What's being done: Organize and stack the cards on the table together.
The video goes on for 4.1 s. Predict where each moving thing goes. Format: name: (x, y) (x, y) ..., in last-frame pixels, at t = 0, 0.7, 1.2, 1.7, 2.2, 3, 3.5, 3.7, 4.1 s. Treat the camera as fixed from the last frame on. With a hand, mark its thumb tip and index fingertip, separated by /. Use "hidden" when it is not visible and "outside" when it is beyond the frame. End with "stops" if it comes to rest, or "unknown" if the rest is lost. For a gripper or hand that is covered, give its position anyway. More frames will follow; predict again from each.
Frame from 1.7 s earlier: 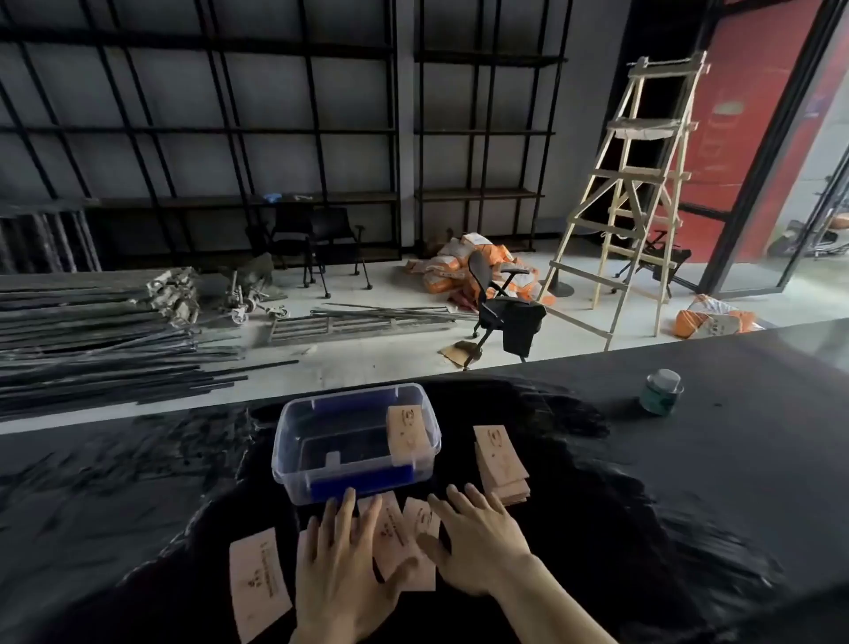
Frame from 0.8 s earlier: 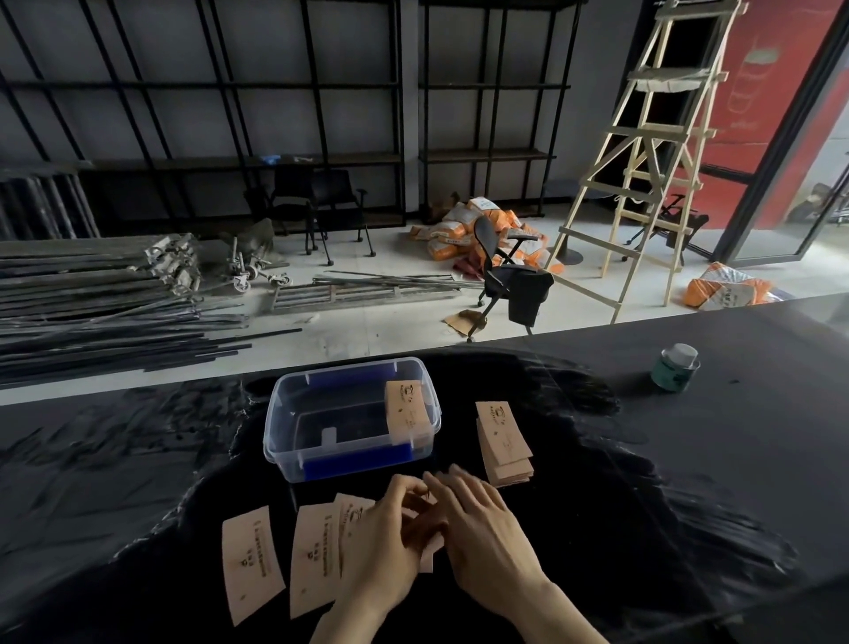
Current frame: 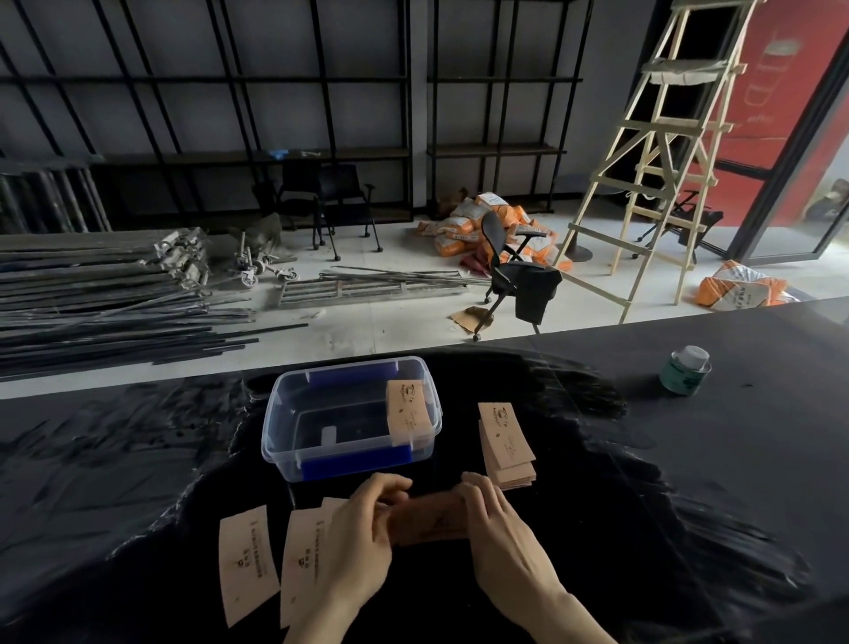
stack of tan cards: (430, 519) (400, 533) (403, 533) (402, 519) (397, 521) (336, 532) (349, 512) (351, 511) (456, 444)
tan printed card: (247, 563) (247, 563) (247, 563) (247, 563) (247, 563) (265, 524) hidden hidden hidden
tan printed card: (304, 563) hidden hidden hidden (348, 497) hidden hidden hidden hidden
tan printed card: (332, 511) (334, 536) (375, 504) hidden hidden hidden hidden hidden hidden
left hand: (387, 517)/(411, 487) (345, 525)/(299, 495) (373, 518)/(379, 470) (357, 494)/(360, 470) (347, 502)/(347, 472) (272, 545)/(250, 503) (352, 505)/(351, 473) (337, 524)/(354, 484) (453, 456)/(437, 435)
right hand: (454, 539)/(450, 481) (431, 542)/(418, 500) (425, 538)/(415, 483) (432, 526)/(428, 499) (426, 519)/(423, 494) (367, 526)/(355, 485) (357, 531)/(348, 472) (363, 514)/(355, 473) (463, 466)/(478, 445)

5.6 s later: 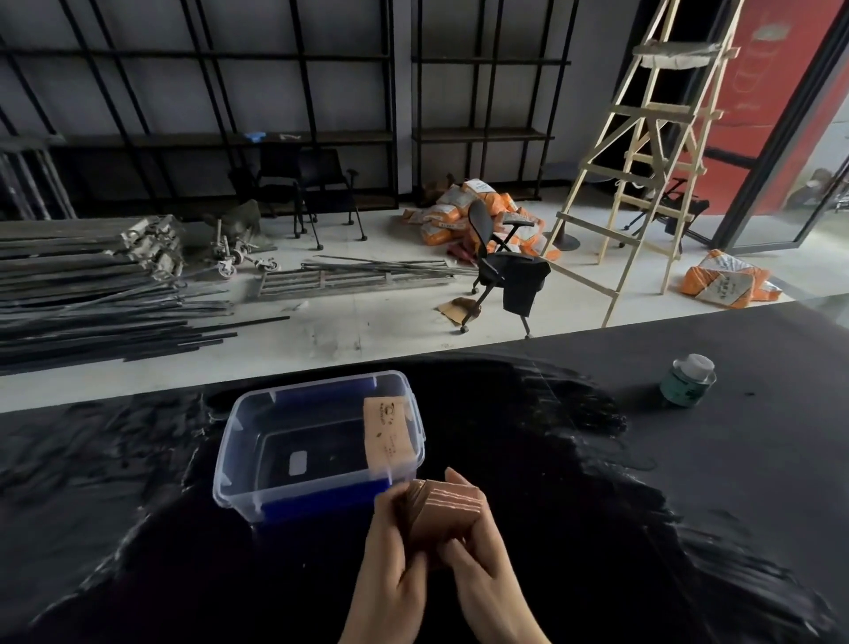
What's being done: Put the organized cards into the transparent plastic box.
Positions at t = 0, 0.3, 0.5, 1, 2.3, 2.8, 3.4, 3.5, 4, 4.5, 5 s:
stack of tan cards: (442, 513) (387, 526) (390, 523) (395, 516) (356, 544) (347, 537) (348, 540) (345, 535) (308, 467) (256, 451) (318, 457)
left hand: (426, 544)/(427, 494) (392, 524)/(372, 496) unknown
right hand: (448, 550)/(444, 481) (392, 544)/(381, 494) unknown

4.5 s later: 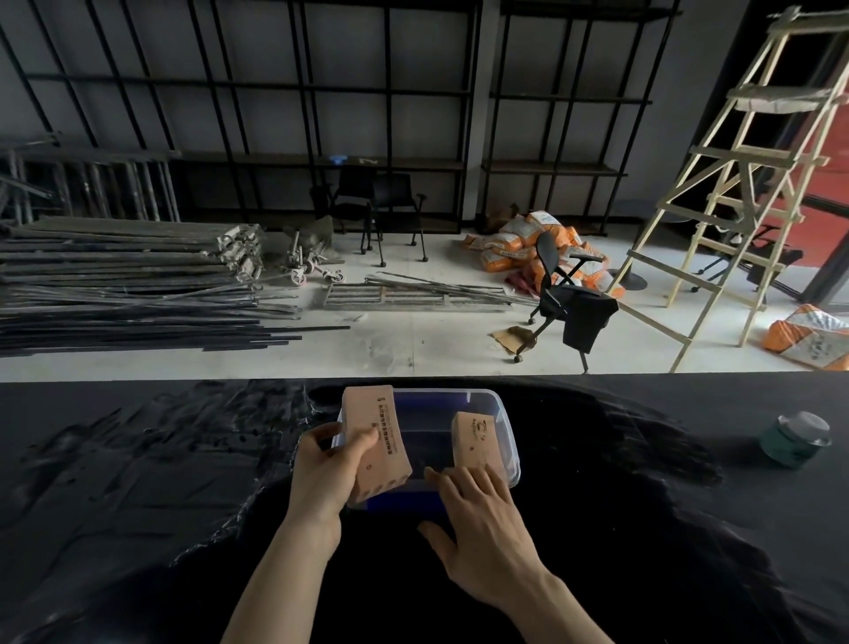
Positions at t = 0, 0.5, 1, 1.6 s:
stack of tan cards: (377, 441) (421, 456) (439, 467) (445, 476)
left hand: (375, 425)/(356, 424) (424, 448)/(397, 448) (439, 463)/(411, 456) (450, 454)/(430, 473)
right hand: (420, 518)/(428, 464) (533, 463)/(546, 430) (538, 495)/(559, 457) (537, 496)/(559, 460)

